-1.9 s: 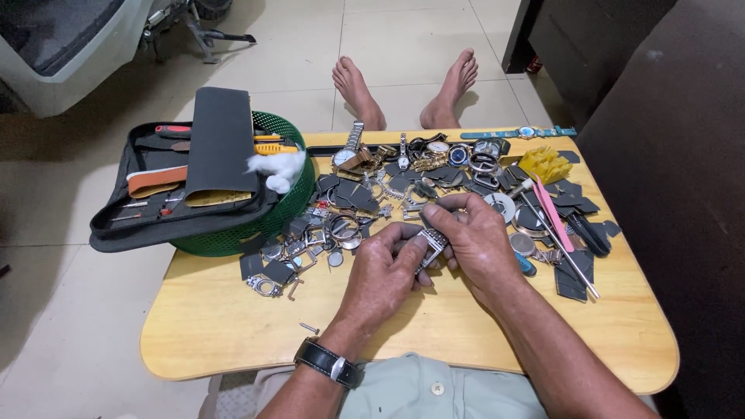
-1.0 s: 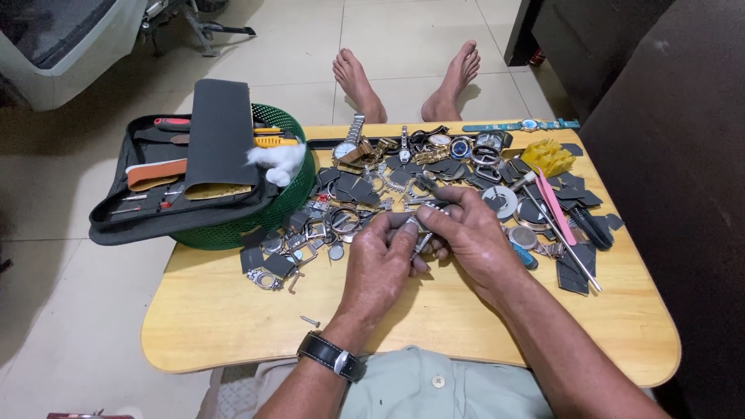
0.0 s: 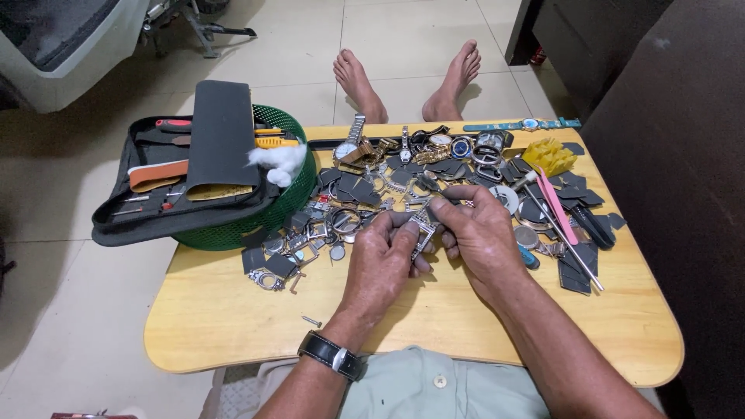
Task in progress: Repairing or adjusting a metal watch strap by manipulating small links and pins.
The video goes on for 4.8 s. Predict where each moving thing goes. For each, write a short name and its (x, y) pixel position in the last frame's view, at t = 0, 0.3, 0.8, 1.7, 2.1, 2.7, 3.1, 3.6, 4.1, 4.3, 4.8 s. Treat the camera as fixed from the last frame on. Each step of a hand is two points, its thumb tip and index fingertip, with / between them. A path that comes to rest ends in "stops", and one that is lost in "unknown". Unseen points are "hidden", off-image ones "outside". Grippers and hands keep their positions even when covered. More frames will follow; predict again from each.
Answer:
silver metal link watch: (423, 230) (424, 233) (433, 237) stops
left hand: (410, 229)/(417, 223) (411, 227)/(418, 223) (422, 234)/(429, 230) (421, 233)/(426, 228) (424, 237)/(431, 231) (425, 239)/(434, 236) (423, 236)/(430, 233) stops
right hand: (436, 202)/(447, 194) (423, 210)/(437, 194) (433, 198)/(438, 195) (428, 211)/(442, 203) (432, 200)/(443, 199) (430, 210)/(438, 195) (437, 202)/(445, 192) (424, 210)/(425, 204) (431, 203)/(437, 194) (428, 205)/(439, 196) (426, 211)/(435, 201)

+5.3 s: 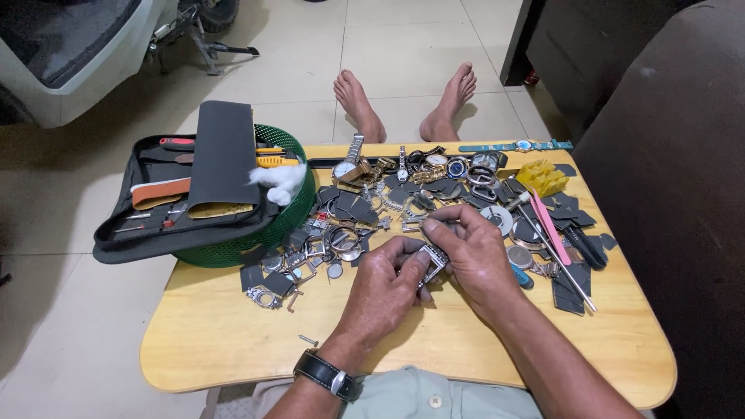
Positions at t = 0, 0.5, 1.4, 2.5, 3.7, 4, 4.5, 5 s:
silver metal link watch: (433, 263) (432, 262) (433, 259) (432, 260) (436, 260) (435, 258) (422, 249) (423, 249)
small folded sandpaper piece: hidden hidden (438, 227) hidden (432, 233) (434, 233) (424, 243) (433, 231)
left hand: (425, 258)/(432, 256) (426, 257)/(434, 257) (424, 257)/(431, 253) (423, 256)/(430, 250) (427, 258)/(432, 253) (426, 257)/(431, 253) (409, 246)/(414, 239) (411, 247)/(419, 238)
right hand: (427, 224)/(431, 215) (430, 224)/(433, 217) (440, 225)/(442, 212) (434, 227)/(436, 218) (437, 223)/(446, 214) (437, 222)/(446, 213) (427, 232)/(438, 214) (437, 222)/(444, 213)

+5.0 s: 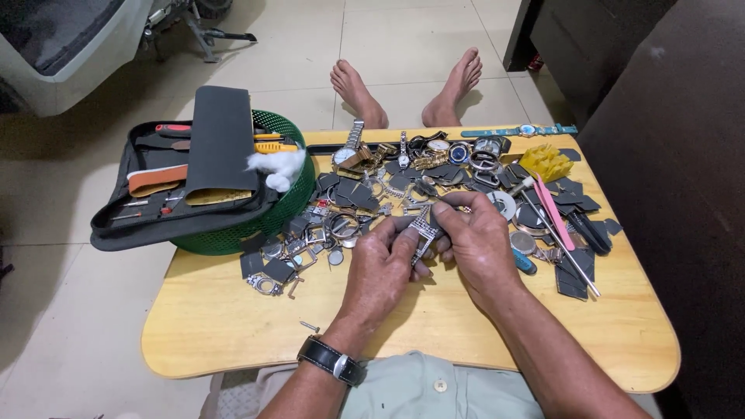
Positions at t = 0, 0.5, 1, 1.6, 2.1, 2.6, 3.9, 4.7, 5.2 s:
small folded sandpaper piece: (433, 218) (420, 225) (434, 219) (427, 219) (426, 217) (419, 227) (422, 215) (429, 217) (424, 226)
left hand: (410, 233)/(419, 225) (407, 233)/(419, 225) (410, 233)/(421, 227) (415, 235)/(424, 228) (421, 240)/(433, 234) (406, 230)/(416, 223) (418, 240)/(428, 229) (419, 239)/(428, 230) (401, 224)/(408, 229)
right hand: (437, 208)/(444, 199) (423, 218)/(437, 201) (436, 207)/(448, 198) (431, 210)/(443, 195) (429, 208)/(440, 203) (424, 219)/(434, 197) (426, 206)/(438, 197) (434, 209)/(446, 198) (425, 223)/(428, 211)

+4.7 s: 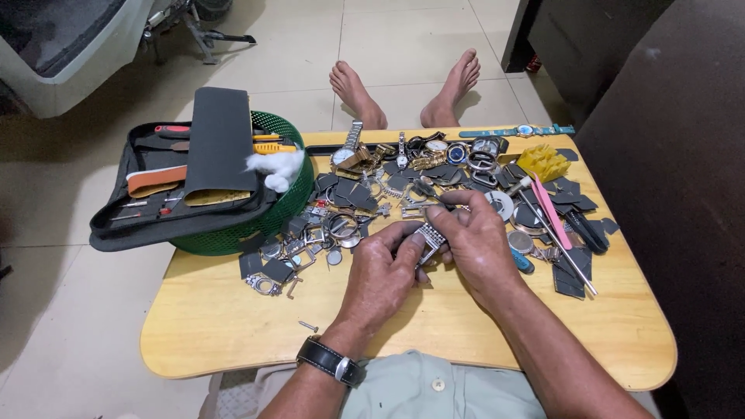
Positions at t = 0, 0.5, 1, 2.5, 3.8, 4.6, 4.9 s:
silver metal link watch: (430, 241) (413, 237) (417, 249) (415, 257) (416, 252) stops
small folded sandpaper piece: (428, 218) (424, 227) (427, 219) (424, 235) (416, 235) stops
left hand: (419, 239)/(427, 230) (401, 225)/(407, 230) (412, 231)/(424, 243) (403, 228)/(422, 243) (405, 222)/(417, 240) (403, 222)/(418, 230) (402, 225)/(417, 231)
right hand: (433, 210)/(445, 199) (424, 223)/(428, 212) (428, 215)/(433, 202) (435, 221)/(428, 221) (420, 229)/(423, 223) (426, 226)/(420, 221) (428, 225)/(425, 217)

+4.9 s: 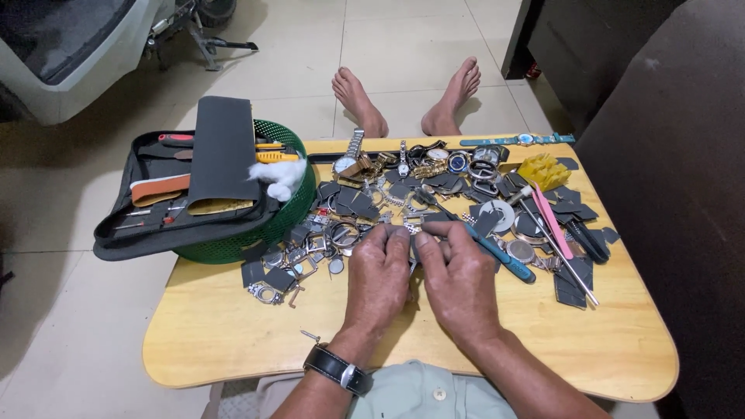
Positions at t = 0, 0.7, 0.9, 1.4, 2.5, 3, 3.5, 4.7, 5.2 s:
silver metal link watch: (413, 258) (419, 257) (420, 259) (423, 264) (425, 266) (427, 266) (435, 261) (423, 260) (416, 263)
small folded sandpaper piece: (416, 246) (426, 238) (426, 240) (428, 241) (430, 240) (432, 244) (443, 241) (432, 245) (428, 250)
left hand: (400, 234)/(416, 240) (403, 236)/(418, 245) (405, 237)/(420, 246) (412, 241)/(425, 254) (413, 245)/(430, 260) (420, 243)/(425, 262) (430, 253)/(435, 269) (432, 272)/(442, 263) (432, 272)/(437, 260)
right hand: (427, 234)/(424, 226) (436, 228)/(432, 222) (437, 230)/(432, 224) (438, 232)/(433, 225) (438, 231)/(431, 228) (439, 236)/(437, 234) (451, 235)/(449, 225) (433, 236)/(435, 234) (433, 246)/(436, 238)

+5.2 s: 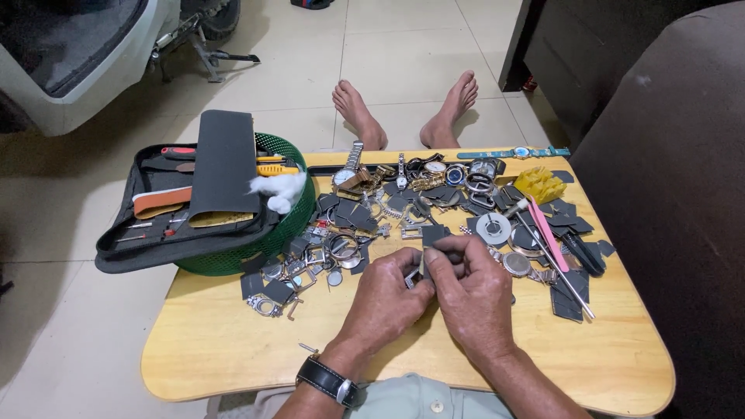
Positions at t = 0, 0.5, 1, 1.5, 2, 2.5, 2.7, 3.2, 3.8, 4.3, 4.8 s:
left hand: (431, 285)/(435, 273) (433, 289)/(435, 273) (428, 281)/(432, 267) (427, 278)/(434, 257) (426, 285)/(435, 261) (420, 285)/(440, 264) (426, 287)/(439, 271) (425, 283)/(437, 268) (435, 278)/(433, 256) (429, 282)/(428, 249) (434, 281)/(432, 247)
right hand: (431, 259)/(434, 251) (442, 250)/(448, 245) (442, 250)/(446, 247) (443, 249)/(446, 246) (444, 247)/(450, 244) (428, 253)/(432, 247) (439, 248)/(444, 238) (427, 254)/(433, 245) (424, 256)/(423, 247) (426, 255)/(424, 249) (435, 254)/(434, 242)

